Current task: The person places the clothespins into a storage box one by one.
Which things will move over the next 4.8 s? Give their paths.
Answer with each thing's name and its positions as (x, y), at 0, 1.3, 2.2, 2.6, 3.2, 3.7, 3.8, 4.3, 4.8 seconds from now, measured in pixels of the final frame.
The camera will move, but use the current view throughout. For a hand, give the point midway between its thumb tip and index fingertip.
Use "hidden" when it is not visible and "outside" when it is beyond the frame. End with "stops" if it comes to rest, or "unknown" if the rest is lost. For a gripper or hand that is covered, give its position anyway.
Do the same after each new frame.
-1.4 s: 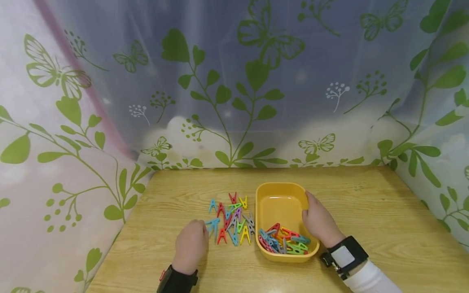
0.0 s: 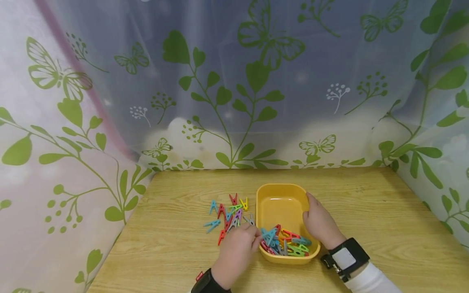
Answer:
orange-red clothespin: (221, 237) (221, 237) (223, 237) (222, 231) (241, 225) (251, 228) (255, 229) (265, 232) (267, 238)
left hand: (259, 234) (220, 236) (219, 238) (217, 233) (235, 229) (245, 230) (248, 231) (257, 233) (259, 234)

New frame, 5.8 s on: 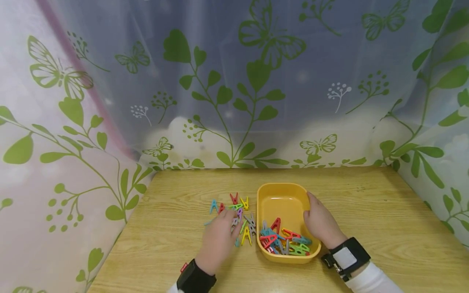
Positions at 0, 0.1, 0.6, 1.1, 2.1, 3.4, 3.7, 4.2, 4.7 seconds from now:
blue clothespin: (210, 223) (211, 223) (215, 222) (215, 223) hidden (276, 234) (275, 234) (267, 219) (267, 219)
left hand: (240, 217) (231, 217) (213, 223) (211, 225) (225, 218) (266, 233) (264, 227) (230, 209) (220, 212)

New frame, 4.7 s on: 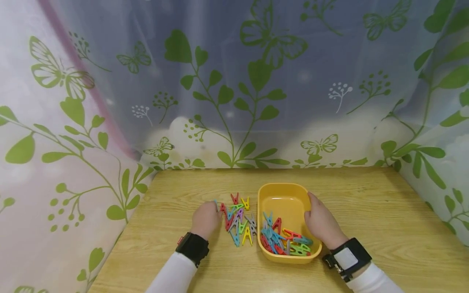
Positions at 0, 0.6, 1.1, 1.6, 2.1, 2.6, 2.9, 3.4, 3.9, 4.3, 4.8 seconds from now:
dark red clothespin: (223, 210) (223, 210) (221, 200) (251, 203) (274, 218) (278, 224) (278, 225) (276, 229) (288, 219) stops
left hand: (220, 212) (220, 214) (218, 207) (244, 209) (265, 223) (270, 228) (270, 229) (268, 228) (249, 212) (230, 206) (215, 206)

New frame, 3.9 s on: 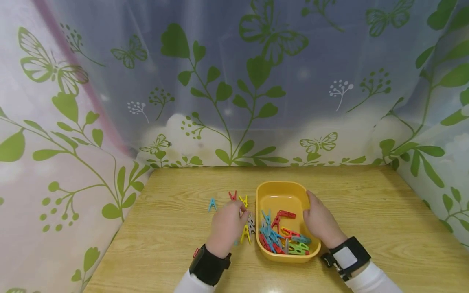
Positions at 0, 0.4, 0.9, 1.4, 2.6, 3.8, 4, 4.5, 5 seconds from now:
blue clothespin: (213, 204) (213, 204) (213, 204) (212, 203) (243, 197) (277, 235) (276, 236) (275, 231) (275, 231)
left hand: (248, 211) (228, 205) (213, 204) (210, 207) (236, 200) (268, 228) (267, 228) (260, 220) (239, 196)

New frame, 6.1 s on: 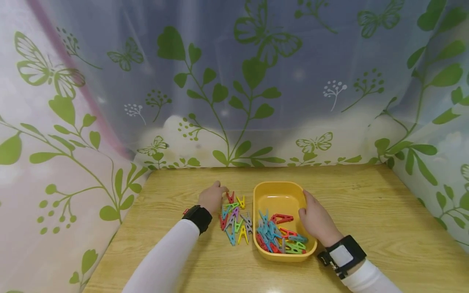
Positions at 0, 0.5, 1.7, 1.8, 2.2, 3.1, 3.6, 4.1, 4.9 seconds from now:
red clothespin: (231, 197) (229, 198) (266, 198) (272, 204) (282, 225) (281, 231) stops
left hand: (226, 192) (224, 194) (257, 198) (263, 204) (272, 222) (271, 227) (242, 208) (224, 211) (220, 216)

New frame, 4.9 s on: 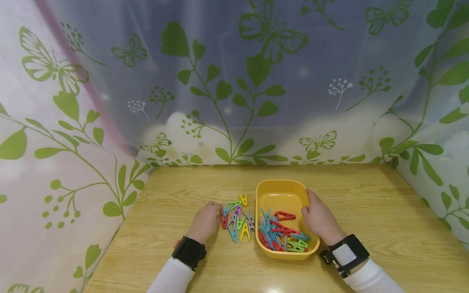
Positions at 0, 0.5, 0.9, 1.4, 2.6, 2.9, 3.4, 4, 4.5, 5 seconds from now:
red clothespin: (224, 221) (224, 221) (222, 221) (237, 216) (278, 239) stops
left hand: (222, 213) (220, 216) (216, 215) (232, 212) (269, 234) (267, 229) (232, 207) (219, 206) (216, 207) (218, 201)

